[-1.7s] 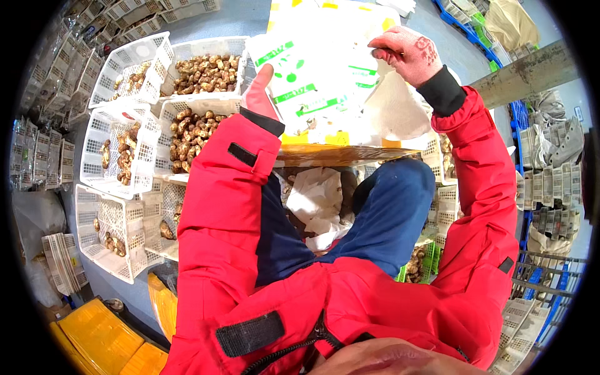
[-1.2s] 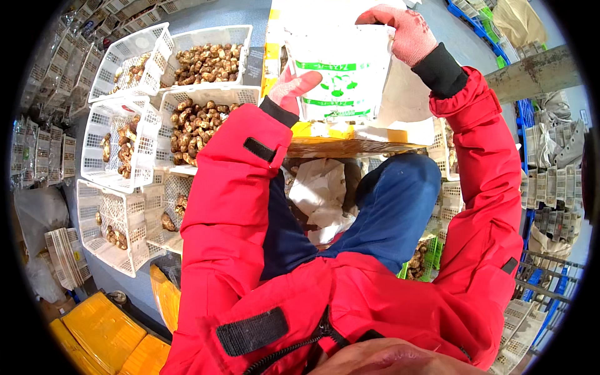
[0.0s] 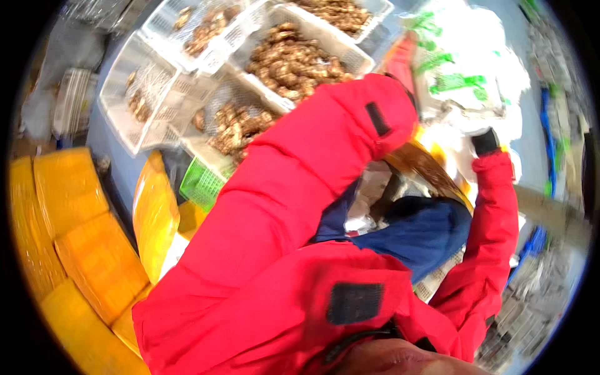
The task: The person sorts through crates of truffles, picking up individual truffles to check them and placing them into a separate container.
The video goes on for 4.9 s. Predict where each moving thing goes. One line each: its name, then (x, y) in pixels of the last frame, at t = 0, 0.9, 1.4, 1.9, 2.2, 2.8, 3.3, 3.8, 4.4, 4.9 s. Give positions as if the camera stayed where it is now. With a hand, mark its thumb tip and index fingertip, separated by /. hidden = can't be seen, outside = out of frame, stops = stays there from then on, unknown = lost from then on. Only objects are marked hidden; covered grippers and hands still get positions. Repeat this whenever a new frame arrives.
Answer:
white ice packs with green print: (452, 66) (143, 274) hidden hidden hidden hidden hidden hidden hidden hidden
white paper liner sheet: (473, 141) (475, 107) (482, 120) (566, 194) (515, 161) hidden hidden hidden hidden hidden
left hand: (403, 30)/(422, 31) (139, 300)/(131, 282) (138, 224)/(138, 217) (417, 84)/(420, 83) (425, 93)/(423, 94) (411, 94)/(403, 90) (416, 74)/(411, 77) (419, 65)/(423, 79) (429, 76)/(428, 87) (431, 89)/(434, 91)
right hand: (453, 118)/(448, 106) (495, 86)/(491, 76) (506, 97)/(505, 80) (561, 193)/(556, 191) (537, 170)/(535, 167) (499, 165)/(498, 162) (524, 138)/(517, 131) (390, 123)/(399, 126) (390, 117)/(395, 131) (444, 104)/(445, 115)

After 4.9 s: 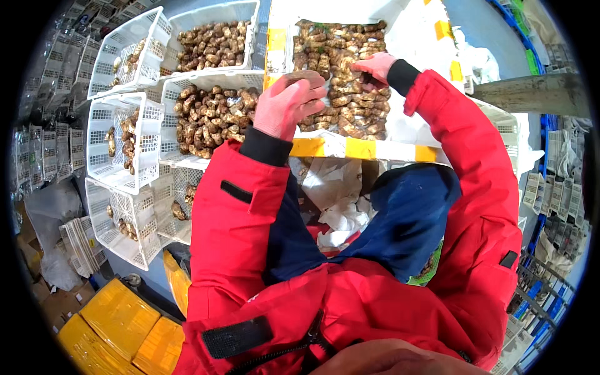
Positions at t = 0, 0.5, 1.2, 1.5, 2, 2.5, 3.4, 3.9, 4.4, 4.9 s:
large mushroom with round brown cap: (369, 77) (336, 69) (363, 93) (360, 100) (356, 109) (357, 108) (354, 106) (356, 104) (363, 111) (274, 102)
left hand: (301, 81)/(313, 75) (330, 79)/(339, 73) (367, 119)/(363, 101) (368, 123)/(358, 100) (370, 128)/(362, 89) (376, 129)/(364, 88) (362, 122)/(345, 77) (365, 124)/(358, 86) (367, 125)/(363, 91) (300, 101)/(301, 71)
right hand: (353, 65)/(362, 75) (386, 96)/(374, 94) (383, 84)/(371, 62) (432, 69)/(406, 55) (408, 80)/(388, 65) (390, 91)/(375, 82) (371, 119)/(362, 83) (397, 87)/(386, 76) (391, 92)/(380, 82) (344, 184)/(348, 182)

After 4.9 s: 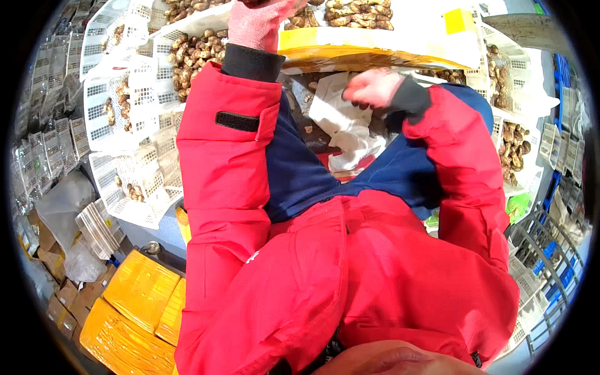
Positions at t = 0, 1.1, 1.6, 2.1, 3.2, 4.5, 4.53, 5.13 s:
crumpled white wiping tissue: (356, 145) (367, 132) (368, 131) (359, 130) (357, 117) stops
large mushroom with round brown cap: (258, 3) (339, 77) (337, 77) (343, 83) (340, 73) (332, 64) (331, 64) (340, 70)
left hand: outside (339, 91)/(336, 65) (342, 90)/(339, 65) (361, 99)/(368, 75) (355, 69)/(360, 60) (357, 75)/(343, 53) (358, 76)/(342, 53) (358, 78)/(347, 63)
right hand: (350, 95)/(356, 96) (385, 72)/(379, 55) (376, 75)/(365, 58) (354, 76)/(354, 60) (358, 67)/(355, 49) (360, 58)/(359, 37) (359, 58)/(357, 37) (358, 54)/(353, 36)

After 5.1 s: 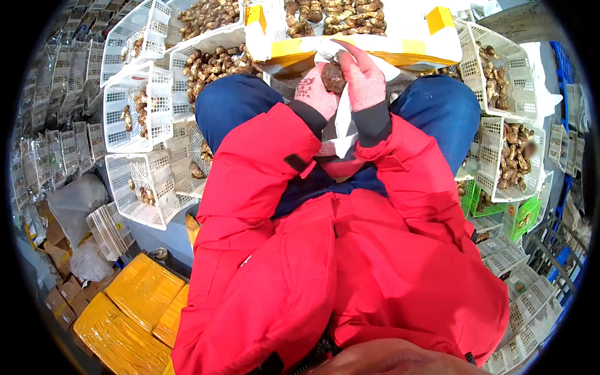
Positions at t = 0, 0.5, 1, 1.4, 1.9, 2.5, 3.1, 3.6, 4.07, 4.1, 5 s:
large mushroom with round brown cap: (333, 77) (263, 60) (185, 162) (223, 180) hidden hidden hidden hidden hidden hidden hidden
large mushroom with broad cap and thick stem: hidden hidden hidden hidden (307, 5) outside (314, 22) (315, 17) (320, 21) (322, 22) (157, 85)
left hand: (347, 82)/(338, 70) (271, 65)/(280, 57) (182, 155)/(190, 153) (225, 193)/(232, 193) (201, 125)/(207, 122) (343, 23)/(334, 6) (309, 22)/(329, 28) (322, 32)/(329, 14) (341, 42)/(330, 20) (340, 42)/(329, 19) (166, 91)/(176, 80)
right hand: (340, 57)/(336, 42) (341, 90)/(342, 83) (336, 34)/(329, 35) (334, 11)/(334, 1) (314, 9)/outside outside outside outside (331, 24)/outside (331, 23)/outside outside

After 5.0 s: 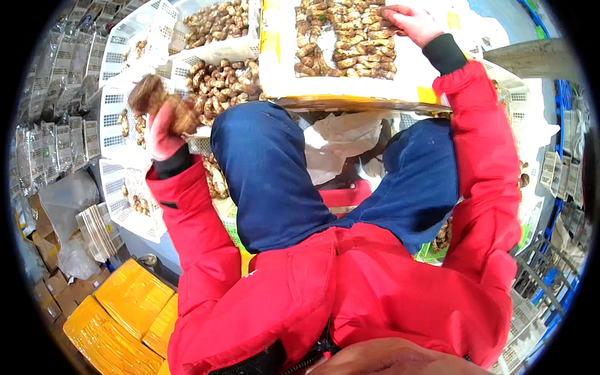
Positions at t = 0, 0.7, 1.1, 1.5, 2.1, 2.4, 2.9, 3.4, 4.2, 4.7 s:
large mushroom with broad cap and thick stem: (163, 105) (203, 191) hidden hidden hidden hidden hidden hidden hidden hidden
long-stemmed brown mushroom: hidden (329, 60) (350, 23) (318, 50) (364, 52) (365, 46) (376, 43) (373, 46) (371, 54) (370, 46)
left hand: (173, 112)/(184, 101) (193, 186)/(199, 186) (336, 32)/(353, 36) (320, 56)/(330, 52) (348, 69)/(328, 53) (352, 74)/(354, 70) (352, 78)/(356, 76) (356, 79)/(357, 80) (361, 85)/(349, 69) (352, 74)/(362, 77)
right hand: (387, 17)/(383, 14) (324, 57)/(330, 49) (363, 35)/(349, 6) (375, 60)/(365, 43) (370, 50)/(365, 27) (372, 49)/(365, 25) (384, 57)/(376, 22) (382, 56)/(375, 23) (380, 52)/(372, 38) (385, 52)/(366, 29)

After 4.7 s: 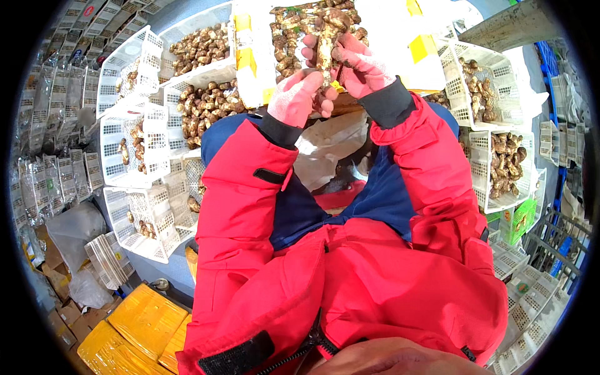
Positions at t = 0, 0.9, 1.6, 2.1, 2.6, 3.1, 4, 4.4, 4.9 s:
long-stemmed brown mushroom: (327, 45) (370, 39) hidden hidden hidden hidden hidden hidden hidden
small brown mushroom: hidden hidden hidden hidden (296, 24) (342, 18) hidden hidden hidden
stubby mushroom with pale stem: hidden hidden hidden hidden hidden hidden hidden (313, 37) (296, 37)
left hand: (315, 74)/(327, 75) (298, 70)/(320, 69) (205, 65)/(220, 51) (219, 76)/(237, 65) (245, 62)/(267, 60) (231, 62)/(250, 49) (235, 63)/(261, 61) (248, 61)/(271, 59) (294, 51)/(322, 55)
right hand: (341, 47)/(322, 31) (381, 41)/(374, 25) (436, 26)/(427, 18) (287, 72)/(297, 59) (297, 26)/(296, 19) (338, 21)/(334, 18) (331, 75)/(322, 59) (311, 38)/(310, 34) (309, 39)/(295, 22)

